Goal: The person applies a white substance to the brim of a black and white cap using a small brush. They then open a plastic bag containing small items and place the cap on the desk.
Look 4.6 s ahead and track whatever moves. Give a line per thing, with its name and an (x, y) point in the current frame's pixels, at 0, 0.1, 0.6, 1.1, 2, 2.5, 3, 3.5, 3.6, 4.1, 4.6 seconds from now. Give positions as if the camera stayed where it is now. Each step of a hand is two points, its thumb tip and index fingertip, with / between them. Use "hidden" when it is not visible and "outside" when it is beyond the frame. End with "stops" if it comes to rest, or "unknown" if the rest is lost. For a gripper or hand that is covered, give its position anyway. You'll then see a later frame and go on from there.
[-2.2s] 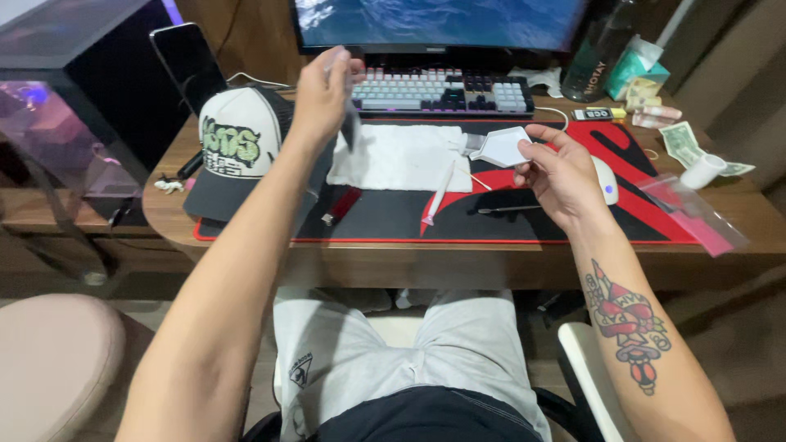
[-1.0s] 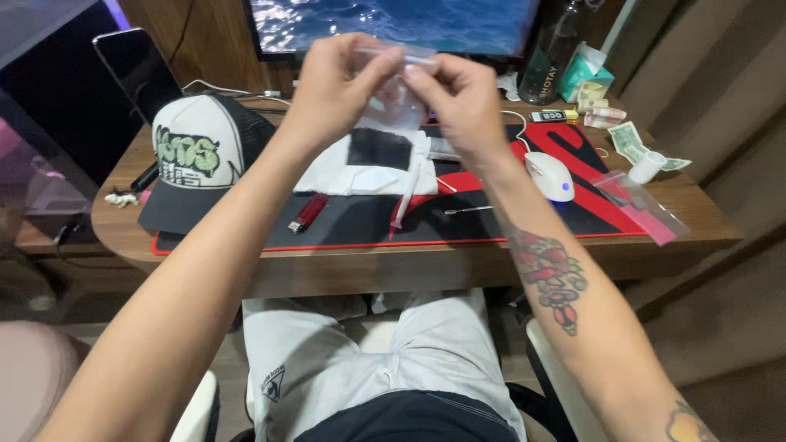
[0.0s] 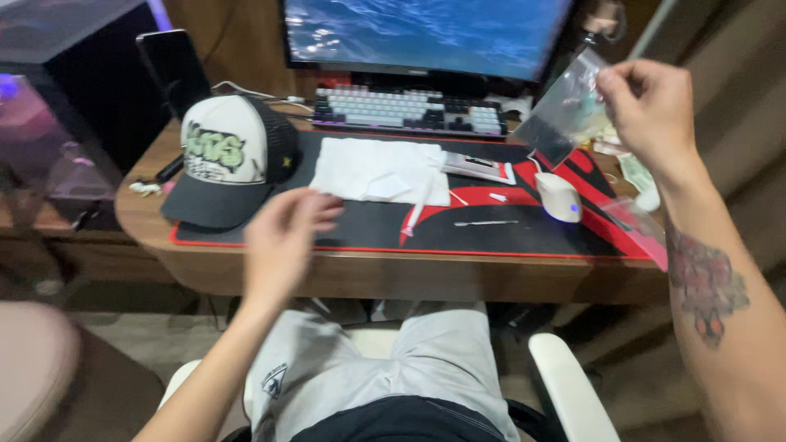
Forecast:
clear bag of black rhinestones: (565, 113) (602, 109) (631, 141) (588, 179) (592, 189) stops
wood-fronted white desk drawer: (387, 277) (387, 277) (387, 277) (387, 277) (355, 337) (358, 342) (358, 342) (358, 342) (358, 342) (358, 342) (367, 345)
clear bag of silver rhinestones: hidden hidden hidden hidden hidden hidden hidden (349, 299) (353, 298) (356, 304) (358, 268)
gold-handled scissors: hidden hidden hidden hidden (354, 298) (356, 298) (351, 317) (376, 316) stops
left hand: (315, 197)/(326, 197) (245, 222)/(256, 223) (180, 258)/(181, 256) (333, 270)/(342, 286) (336, 342)/(340, 353) (372, 389)/(379, 408) (321, 284)/(316, 257) (345, 319)/(321, 301) (340, 303)/(321, 288) (344, 307)/(338, 298) (338, 263)/(349, 244)
right hand: (593, 64)/(588, 82) (616, 56)/(615, 62) (656, 95)/(660, 103) (576, 158)/(585, 157) (353, 309)/(345, 286) (338, 290)/(336, 296) (344, 300)/(338, 299) (377, 286)/(379, 280) (385, 307)/(388, 295) (424, 313)/(423, 303) (433, 362)/(432, 330)

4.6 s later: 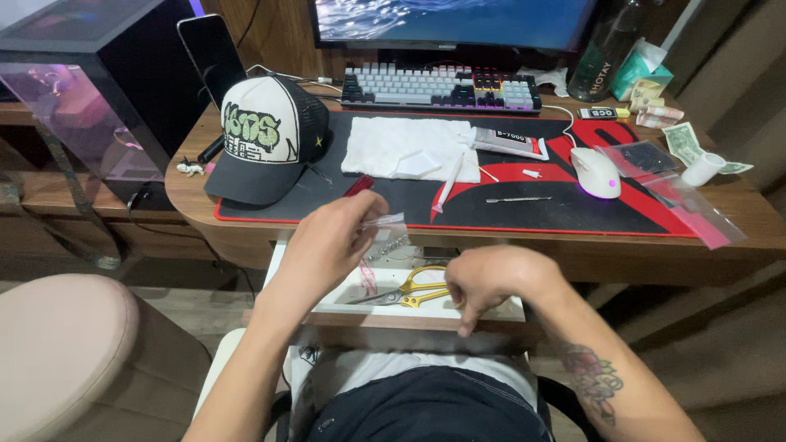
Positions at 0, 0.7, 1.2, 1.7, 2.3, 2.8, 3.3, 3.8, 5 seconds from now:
wood-fronted white desk drawer: (395, 317) (385, 264) (399, 241) stops
clear bag of silver rhinestones: (387, 241) (393, 218) (383, 206) (406, 150) (403, 134) (404, 130) (416, 156) (405, 159) (412, 154)
left hand: (368, 236)/(378, 218) (378, 206)/(373, 192) (378, 182)/(379, 176) (412, 118)/(413, 112) (408, 107)/(398, 114) (398, 119)/(407, 120) (408, 133)/(408, 146) (397, 136)/(403, 136) (389, 155)/(399, 148)
right hand: (460, 334)/(459, 304) (453, 274)/(457, 254) (429, 217)/(441, 215) (425, 118)/(416, 124) (407, 127)/(412, 129) (398, 134)/(406, 143) (408, 157)/(405, 164) (408, 154)/(402, 161) (424, 156)/(432, 171)

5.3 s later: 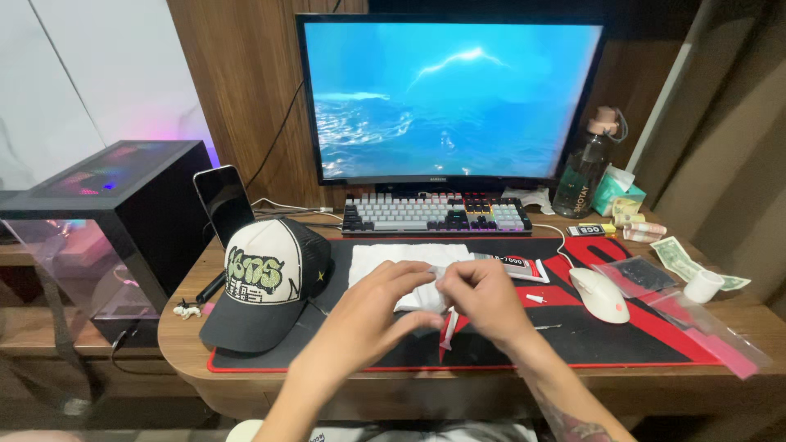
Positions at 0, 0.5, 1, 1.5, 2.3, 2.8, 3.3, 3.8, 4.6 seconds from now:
clear bag of silver rhinestones: (432, 289) (436, 300) (426, 280) (431, 292) (463, 267) (472, 276) (470, 278) (474, 278) (479, 274)
left hand: (441, 327)/(435, 279) (429, 298)/(420, 296) (417, 274)/(406, 283) (422, 278)/(421, 279) (421, 316)/(403, 274) (422, 324)/(407, 304) (396, 332)/(431, 270) (465, 272)/(466, 245) (477, 247)/(461, 248)
right hand: (437, 282)/(450, 306) (440, 266)/(448, 282) (417, 313)/(410, 289) (411, 321)/(404, 277) (459, 243)/(440, 254) (476, 239)/(439, 246) (475, 242)/(444, 245) (488, 236)/(440, 250) (498, 233)/(468, 257)

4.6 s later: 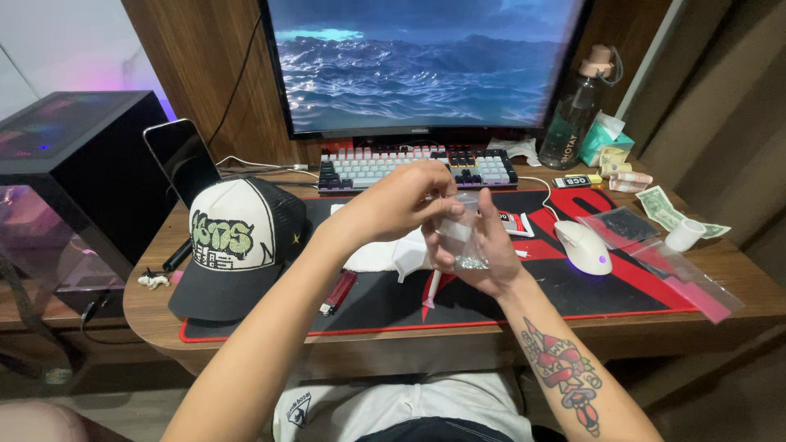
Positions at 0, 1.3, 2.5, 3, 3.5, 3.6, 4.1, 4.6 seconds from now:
clear bag of silver rhinestones: (463, 235) (440, 238) (425, 243) (422, 238) (426, 239) (432, 236) (442, 229) (472, 227)
left hand: (462, 206)/(444, 207) (407, 293)/(406, 230) (416, 299)/(410, 238) (419, 297)/(414, 240) (418, 296)/(413, 238) (417, 294)/(412, 238) (411, 291)/(404, 235) (418, 276)/(405, 227)
right hand: (483, 190)/(452, 216) (427, 247)/(424, 231) (412, 267)/(416, 239) (406, 259)/(410, 232) (413, 259)/(415, 232) (415, 252)/(414, 228) (427, 224)/(419, 202) (471, 210)/(453, 188)

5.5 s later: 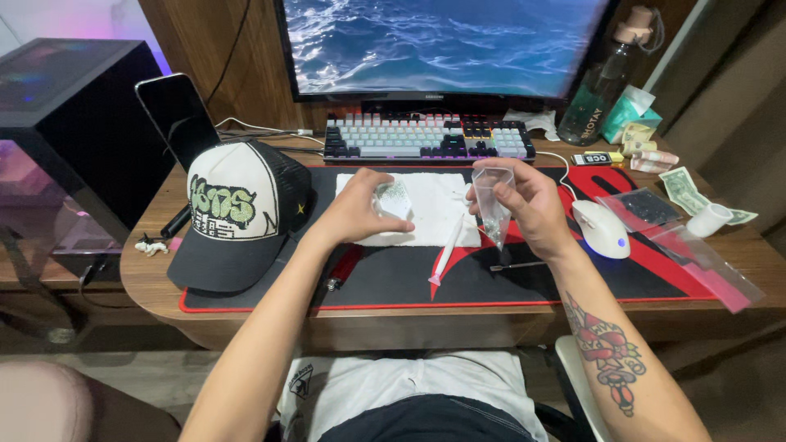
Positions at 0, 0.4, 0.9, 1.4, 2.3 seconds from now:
small white plastic tray: (393, 203) (403, 207) (414, 221) (415, 223) hidden
clear bag of silver rhinestones: (493, 206) (491, 208) (490, 211) (471, 225) (456, 238)
left hand: (415, 235)/(394, 180) (426, 239)/(402, 185) (425, 258)/(403, 190) (394, 203)/(405, 197) (436, 216)/(434, 207)
right hand: (492, 186)/(475, 162) (490, 186)/(473, 165) (487, 190)/(471, 168) (468, 199)/(451, 184) (477, 194)/(422, 181)

